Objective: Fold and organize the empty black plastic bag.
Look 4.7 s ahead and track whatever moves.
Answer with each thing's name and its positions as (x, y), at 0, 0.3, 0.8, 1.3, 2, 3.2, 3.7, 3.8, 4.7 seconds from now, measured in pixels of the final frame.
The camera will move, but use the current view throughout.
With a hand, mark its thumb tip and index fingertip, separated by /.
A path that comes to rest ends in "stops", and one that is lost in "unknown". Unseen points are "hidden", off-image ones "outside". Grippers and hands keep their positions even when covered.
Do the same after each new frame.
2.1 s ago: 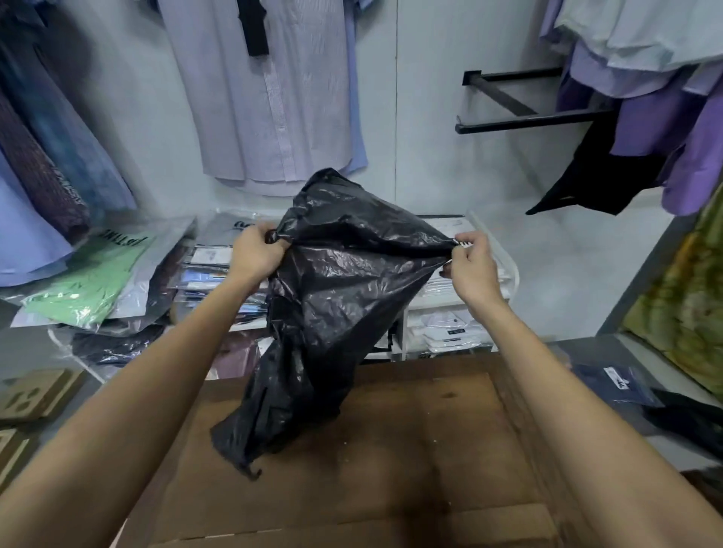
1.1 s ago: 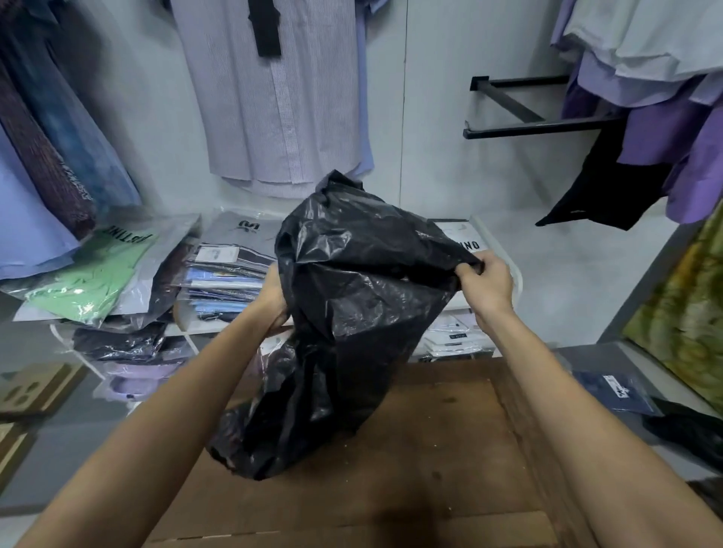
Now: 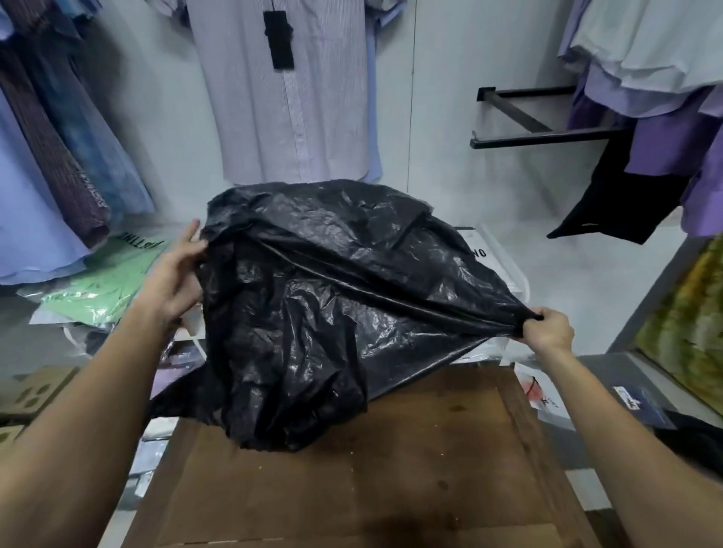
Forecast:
black plastic bag: (333, 305) (323, 309) (327, 306) (328, 298) (325, 285) (330, 257) (376, 284) (359, 290) (311, 265)
left hand: (213, 246)/(214, 226) (176, 215)/(153, 209) (234, 164)/(229, 168) (180, 70)/(184, 83) (198, 58)/(179, 48) (304, 149)/(310, 147) (403, 135)/(389, 139) (358, 88)/(353, 90) (217, 29)/(199, 25)
right hand: (529, 332)/(515, 318) (522, 352)/(511, 345) (481, 386)/(472, 386) (486, 415)/(478, 400) (433, 329)/(445, 300) (477, 274)/(482, 257) (414, 203)/(435, 138) (424, 273)/(419, 225) (452, 254)/(418, 288)

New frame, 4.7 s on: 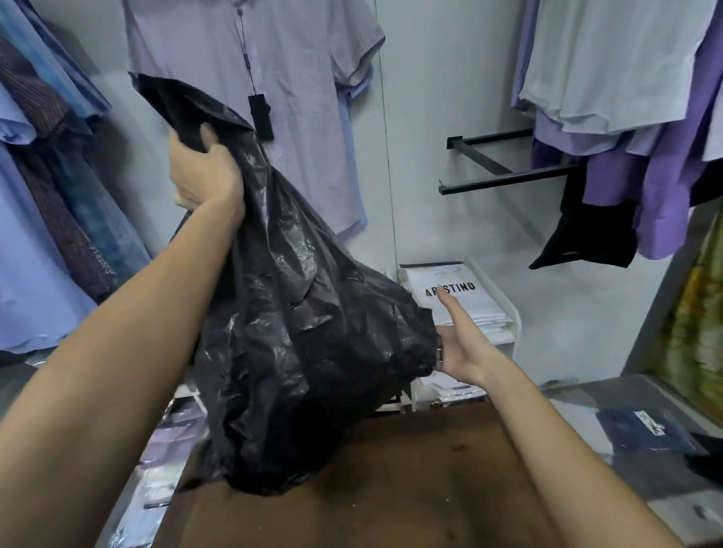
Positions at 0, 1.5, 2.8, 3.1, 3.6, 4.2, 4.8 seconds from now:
black plastic bag: (294, 316) (330, 289) (377, 311) (355, 317) (337, 268) (329, 287) (326, 296)
left hand: (200, 127)/(186, 124) (160, 145)/(145, 149) (48, 86)/(57, 107) (190, 99)/(146, 95) (406, 19)/(396, 22) outside outside
right hand: (426, 295)/(400, 328) (475, 146)/(476, 148) outside (552, 24)/(531, 48) (487, 80)/(463, 103) (436, 346)/(445, 365) (454, 373)/(467, 391)

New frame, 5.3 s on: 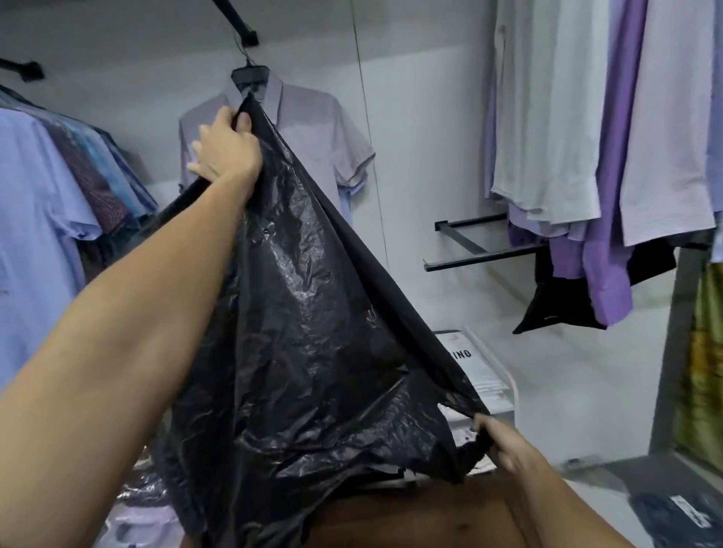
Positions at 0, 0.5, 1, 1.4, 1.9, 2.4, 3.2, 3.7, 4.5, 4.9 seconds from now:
black plastic bag: (299, 345) (293, 348) (294, 350) (288, 361) (297, 327) (316, 322) (328, 326) (327, 302) (330, 355) (313, 347)
left hand: (237, 118)/(239, 127) (218, 111)/(224, 119) (248, 131)/(250, 132) (322, 166)/(318, 172) (249, 265)/(240, 248) (211, 240)/(191, 230) (134, 221)/(122, 207) (200, 145)/(218, 145) (185, 255)/(186, 261) (238, 214)/(243, 219)
right hand: (470, 435)/(472, 431) (485, 421)/(491, 430) (463, 437)/(464, 453) (352, 221)/(370, 214) (422, 150)/(413, 161) (480, 158)/(484, 166) (510, 172)/(505, 179) (432, 85)/(423, 91) (464, 209)/(463, 206) (356, 215)/(366, 227)

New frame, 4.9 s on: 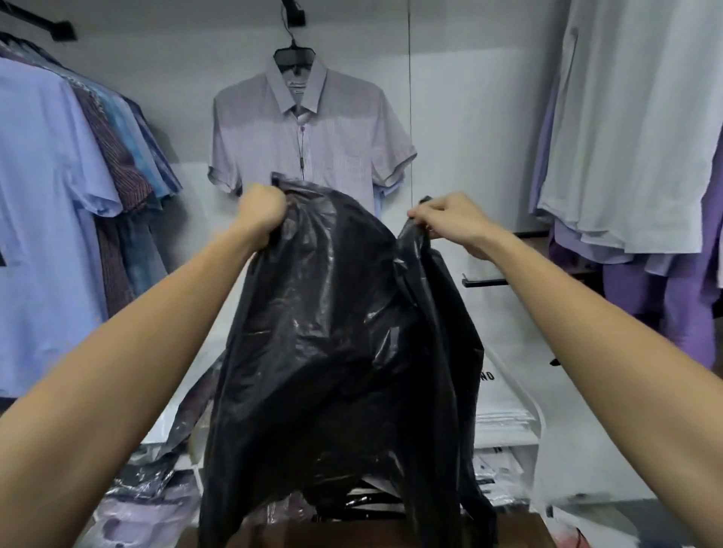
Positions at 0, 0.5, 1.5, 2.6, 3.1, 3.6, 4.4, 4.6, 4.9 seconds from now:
black plastic bag: (345, 362) (353, 351) (398, 379) (317, 363) (336, 375) (381, 363) (348, 354) (359, 360) (354, 365)
left hand: (276, 206)/(280, 211) (390, 216)/(374, 219) (357, 286)/(361, 263) (319, 230)/(303, 204) (372, 278)/(371, 258) (320, 358)/(325, 341) (337, 232)/(333, 233) (336, 222)/(334, 224) (320, 237)/(312, 239)
right hand: (409, 219)/(416, 233) (367, 226)/(386, 207) (440, 230)/(428, 227) (436, 263)/(446, 222) (395, 203)/(402, 228) (445, 163)/(451, 170) (444, 231)/(455, 232) (440, 206)/(433, 207) (438, 212)/(442, 234)

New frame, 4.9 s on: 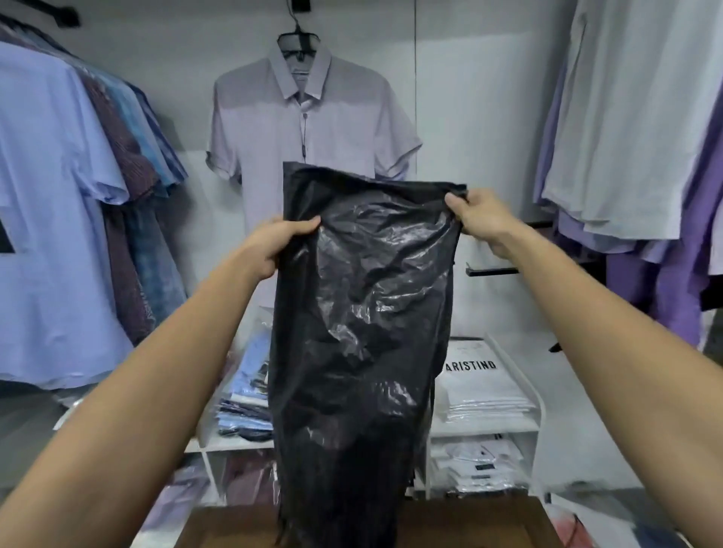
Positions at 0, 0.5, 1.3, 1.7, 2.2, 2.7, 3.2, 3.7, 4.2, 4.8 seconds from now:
black plastic bag: (359, 350) (355, 367) (317, 332) (297, 340) (278, 325) (244, 375) (282, 423) (327, 497) (341, 544) (339, 545)
left hand: (326, 224)/(318, 227) (313, 257)/(299, 238) (378, 176)/(365, 181) (339, 169)/(331, 174) (345, 136)/(335, 152) (252, 166)/(229, 161) (178, 242)/(157, 247) (182, 370)/(168, 377) (196, 486)/(175, 491) outside/(303, 522)
right hand: (443, 200)/(446, 222) (430, 230)/(425, 238) (338, 369)/(339, 337) (326, 391)/(338, 345) (311, 378)/(312, 371) (348, 484)/(346, 484) (400, 472)/(393, 466) (459, 481)/(467, 469) (417, 471)/(424, 456) (358, 537)/(364, 507)

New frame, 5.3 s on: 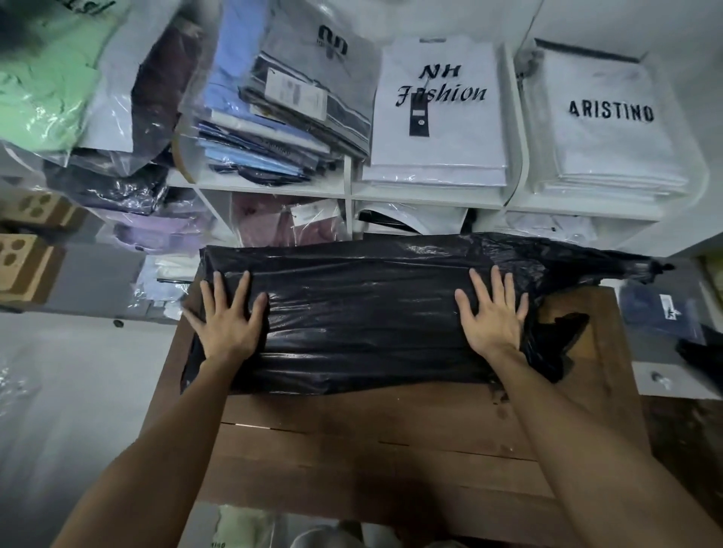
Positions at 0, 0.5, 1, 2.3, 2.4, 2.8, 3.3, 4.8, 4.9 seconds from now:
black plastic bag: (378, 314) (387, 319) (404, 323) (444, 334) (447, 334) (452, 335) stops
left hand: (262, 297)/(246, 275) (277, 329)/(269, 294) (248, 324)/(204, 312) (423, 320)/(391, 280) (416, 323)/(414, 302) (439, 397)/(405, 332) (414, 426)/(407, 362) (374, 363)/(361, 336) (360, 349)/(356, 331)
right hand: (461, 293)/(473, 273) (377, 308)/(387, 277) (304, 326)/(309, 298) (372, 277)/(372, 273) (383, 283)/(390, 263) (402, 290)/(429, 245) (324, 298)/(335, 265) (355, 314)/(358, 286) (375, 342)/(383, 308)

